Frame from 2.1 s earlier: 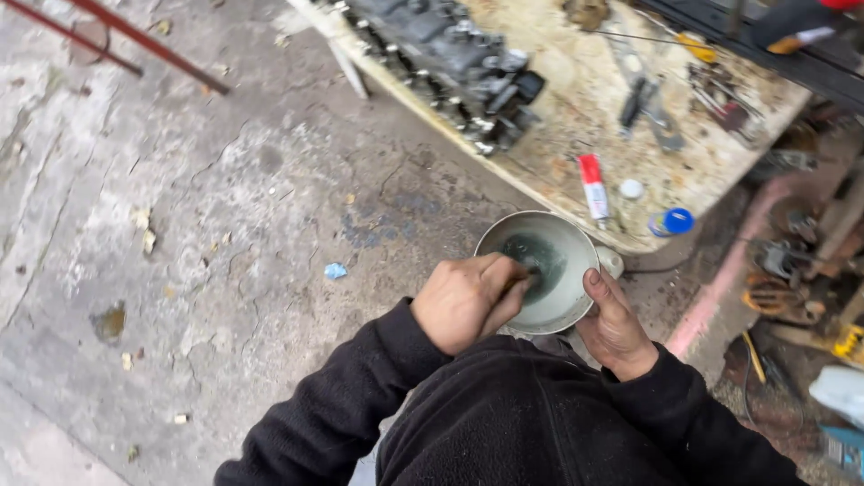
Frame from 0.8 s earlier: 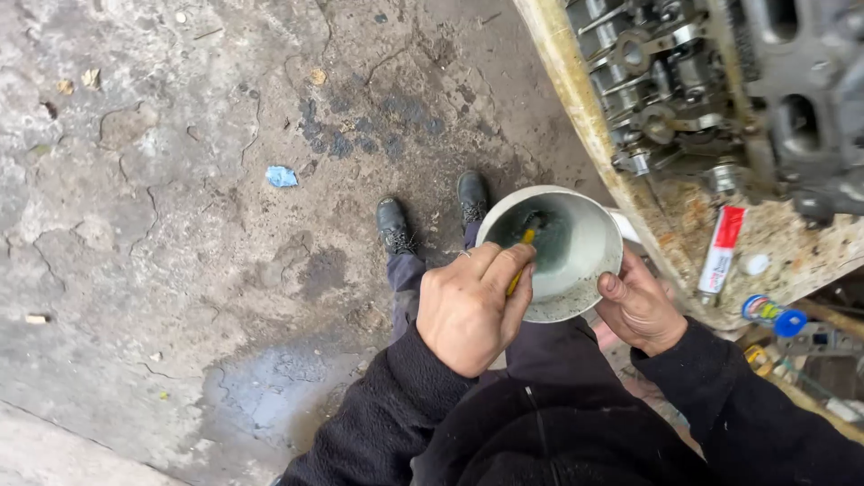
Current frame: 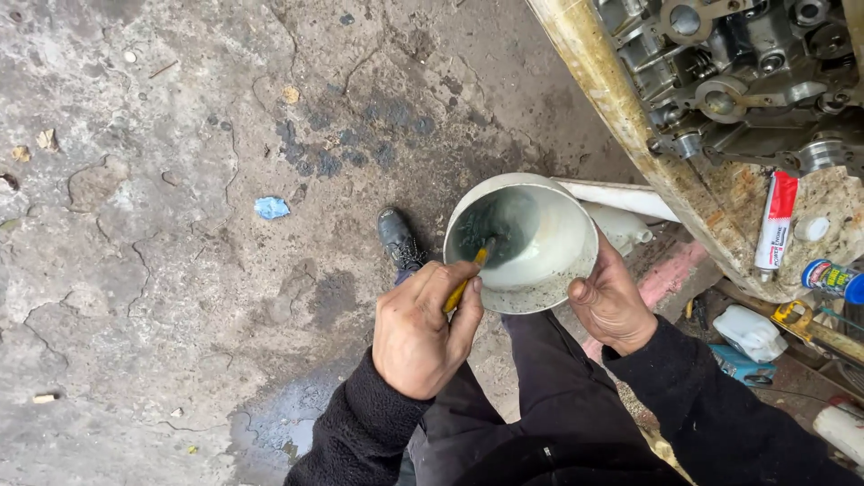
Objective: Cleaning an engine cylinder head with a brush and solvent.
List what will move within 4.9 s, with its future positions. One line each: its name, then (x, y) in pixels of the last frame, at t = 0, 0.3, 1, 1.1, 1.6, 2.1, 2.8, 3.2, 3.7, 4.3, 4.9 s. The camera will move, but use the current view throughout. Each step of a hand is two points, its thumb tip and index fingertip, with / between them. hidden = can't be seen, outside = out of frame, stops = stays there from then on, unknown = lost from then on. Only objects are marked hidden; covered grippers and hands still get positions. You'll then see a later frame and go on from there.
white plastic bowl: (521, 243) (564, 231) (655, 284) (661, 281) (677, 282) (679, 281) (670, 276) (663, 273) (661, 274) (670, 266) (646, 210)
yellow-handled paintbrush: (471, 270) (504, 264) (682, 103) (681, 93) (694, 96) (700, 81) (683, 70) (687, 83) (693, 98) (674, 89) (599, 243)
left hand: (476, 285)/(476, 267) (496, 270)/(496, 260) (668, 129)/(666, 103) (673, 136)/(674, 113) (683, 140)/(692, 108) (705, 122)/(708, 87) (692, 112)/(695, 88) (686, 103)/(700, 83) (674, 133)/(688, 106) (674, 142)/(687, 102) (608, 252)/(604, 235)
right hand: (579, 285)/(561, 209) (622, 277)/(601, 206) (717, 318)/(689, 274) (720, 316)/(691, 270) (742, 313)/(709, 255) (745, 312)/(701, 255) (738, 311)/(693, 252) (729, 307)/(683, 250) (728, 306)/(683, 249) (737, 299)/(692, 240) (716, 250)/(674, 186)

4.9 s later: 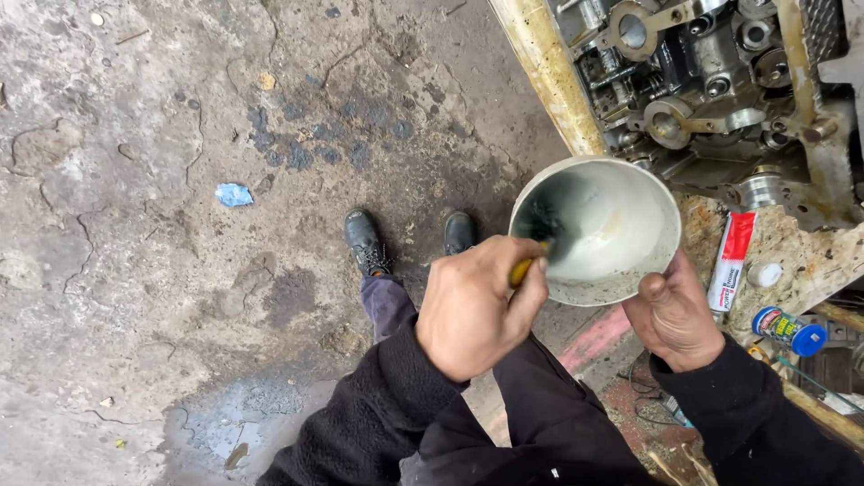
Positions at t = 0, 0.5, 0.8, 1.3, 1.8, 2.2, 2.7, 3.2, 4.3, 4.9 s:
white plastic bowl: (597, 231) (614, 249) (616, 273) (613, 281) (608, 283) (608, 283) (608, 284) (603, 284) (591, 243) (622, 277)
yellow-handled paintbrush: (532, 257) (607, 97) (615, 98) (641, 97) (652, 109) (628, 102) (621, 96) (614, 78) (552, 272) (600, 162)
left hand: (540, 268)/(538, 248) (603, 123)/(604, 105) (594, 131)/(593, 111) (618, 166)/(657, 125) (616, 164)/(653, 120) (607, 162)/(624, 128) (604, 138)/(610, 103) (609, 131)/(622, 86) (553, 282)/(555, 267) (581, 190)/(585, 168)
right hand: (660, 280)/(631, 210) (663, 288)/(642, 227) (665, 309)/(646, 251) (667, 313)/(643, 257) (660, 313)/(637, 254) (659, 313)/(637, 258) (657, 316)/(638, 260) (655, 320)/(633, 261) (647, 286)/(623, 228) (683, 315)/(658, 254)

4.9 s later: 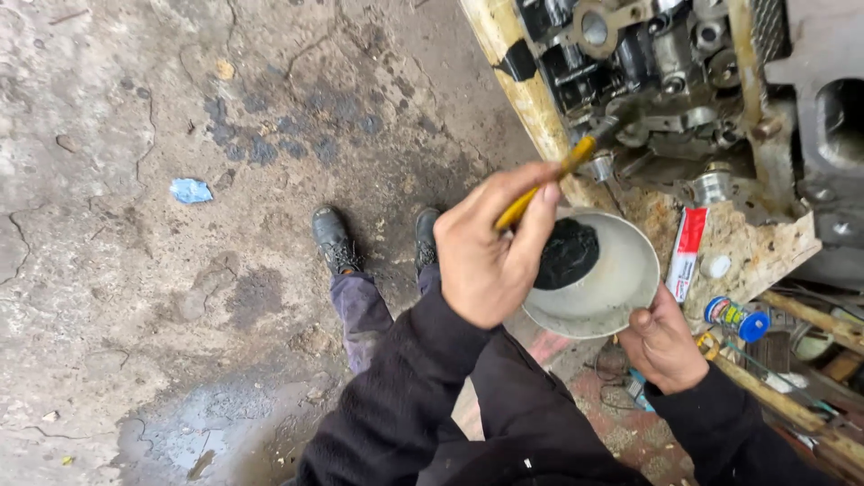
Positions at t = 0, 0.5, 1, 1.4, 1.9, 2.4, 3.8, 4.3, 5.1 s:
white plastic bowl: (589, 273) (592, 274) (593, 272) (573, 258) (601, 281) (610, 294) (597, 296) (578, 269) (590, 262)
yellow-handled paintbrush: (567, 163) (564, 180) (543, 170) (546, 260) (657, 220) (643, 229) (645, 152) (544, 274) (631, 85)
left hand: (549, 191)/(552, 169) (543, 210)/(546, 186) (526, 197)/(526, 177) (554, 309)/(546, 288) (627, 247)/(635, 218) (623, 250)/(627, 227) (593, 204)/(607, 175) (555, 319)/(542, 308) (573, 131)/(604, 108)
right hand: (646, 309)/(621, 249) (658, 312)/(627, 248) (660, 316)/(629, 251) (636, 307)/(608, 236) (657, 323)/(622, 258) (676, 345)/(640, 281) (669, 344)/(631, 273) (649, 322)/(615, 240) (659, 312)/(630, 246)

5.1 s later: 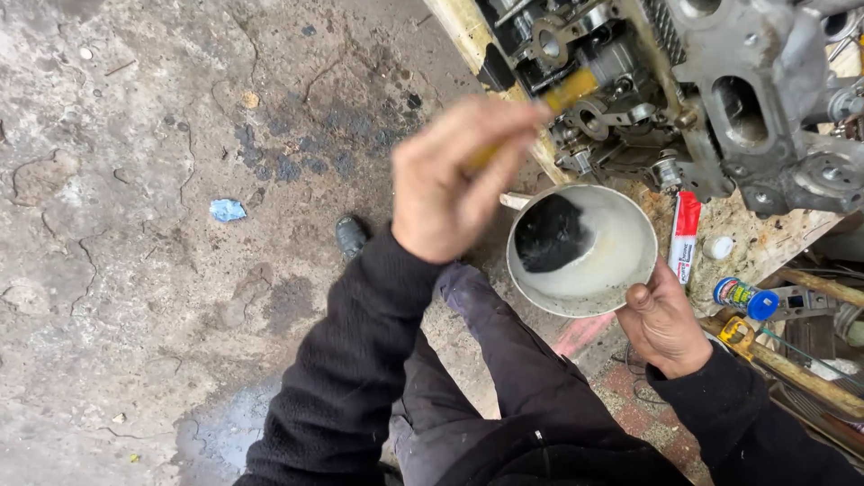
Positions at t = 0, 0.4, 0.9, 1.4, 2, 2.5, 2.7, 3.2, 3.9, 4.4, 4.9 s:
white plastic bowl: (582, 250) (585, 246) (585, 244) (578, 250) (571, 246) (563, 225) (544, 212) (543, 209) (552, 212) (548, 204) (542, 202)
yellow-handled paintbrush: (560, 99) (590, 128) (565, 122) (498, 15) (499, 7) (437, 39) (489, 197) (496, 87) outside outside outside
left hand: (522, 137)/(540, 117) (556, 173)/(575, 145) (528, 139)/(540, 117) (472, 42)/(482, 22) (460, 43)/(476, 21) (398, 82)/(403, 55) (486, 237)/(487, 214) (451, 128)/(458, 100) outside outside outside
right hand: (641, 291)/(622, 234) (647, 284)/(626, 224) (647, 287)/(625, 226) (637, 289)/(616, 234) (634, 279)/(613, 227) (626, 260)/(598, 206) (599, 251)/(582, 190) (603, 247)/(586, 189) (610, 244)/(596, 195) (607, 233)/(594, 187) (599, 233)/(586, 181)

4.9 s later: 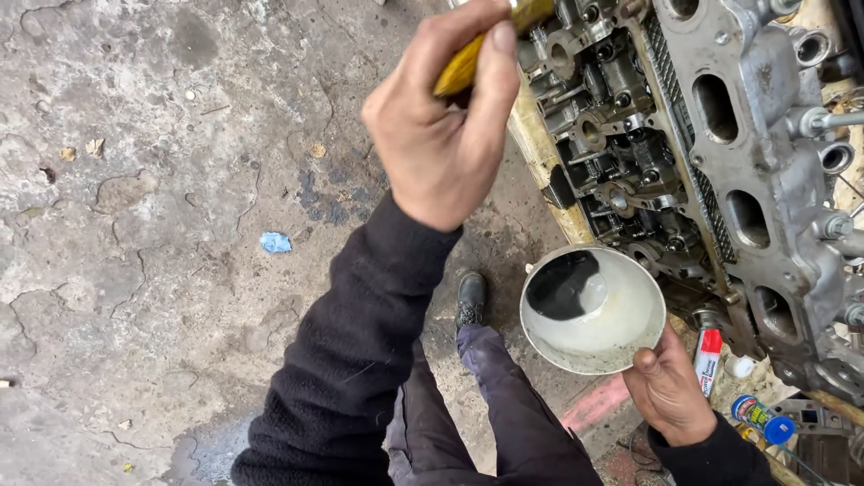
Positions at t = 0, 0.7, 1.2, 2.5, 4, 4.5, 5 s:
white plastic bowl: (593, 309) (590, 310) (586, 305) (561, 271) (574, 271) (580, 298) (591, 323)
yellow-handled paintbrush: (497, 36) (447, 20) (432, 7) (506, 253) (527, 61) (574, 153) (587, 194)
left hand: (499, 34)/(497, 20) (465, 1)/outside outside (507, 291)/(506, 276) (559, 49)/(535, 85) (573, 150)/(570, 136) (584, 184)/(583, 174)
right hand: (647, 353)/(631, 295) (642, 349)/(629, 295) (644, 345)/(627, 290) (608, 313)/(600, 246) (625, 308)/(614, 246) (628, 335)/(616, 267) (639, 358)/(626, 286)

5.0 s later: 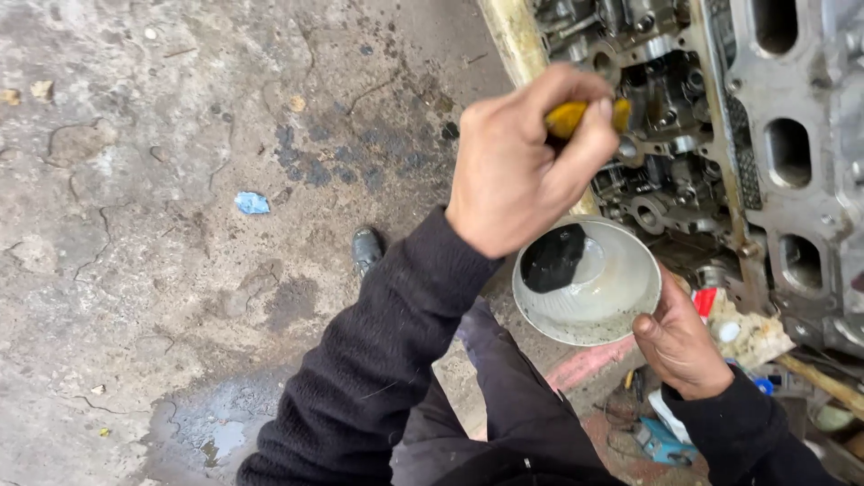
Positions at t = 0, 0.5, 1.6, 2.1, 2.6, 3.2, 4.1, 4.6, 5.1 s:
white plastic bowl: (587, 279) (592, 312) (606, 353) (577, 315) (592, 338) (602, 347) (604, 351) (592, 327) (576, 311)
yellow-handled paintbrush: (605, 116) (631, 187) (649, 309) (552, 357) (582, 219) (562, 222) (581, 234) (558, 350) (547, 345)
left hand: (603, 102)/(602, 91) (644, 183)/(640, 172) (654, 317)/(645, 303) (556, 370)/(551, 361) (572, 241)/(579, 227) (543, 226)/(546, 215) (557, 234)/(559, 223) (545, 365)/(545, 354) (542, 345)/(543, 336)
right hand: (640, 314)/(626, 241) (643, 347)/(630, 275) (662, 395)/(638, 314) (631, 362)/(618, 278) (639, 376)/(628, 307) (654, 386)/(639, 316) (658, 391)/(641, 319) (635, 370)/(627, 302) (624, 352)/(615, 291)

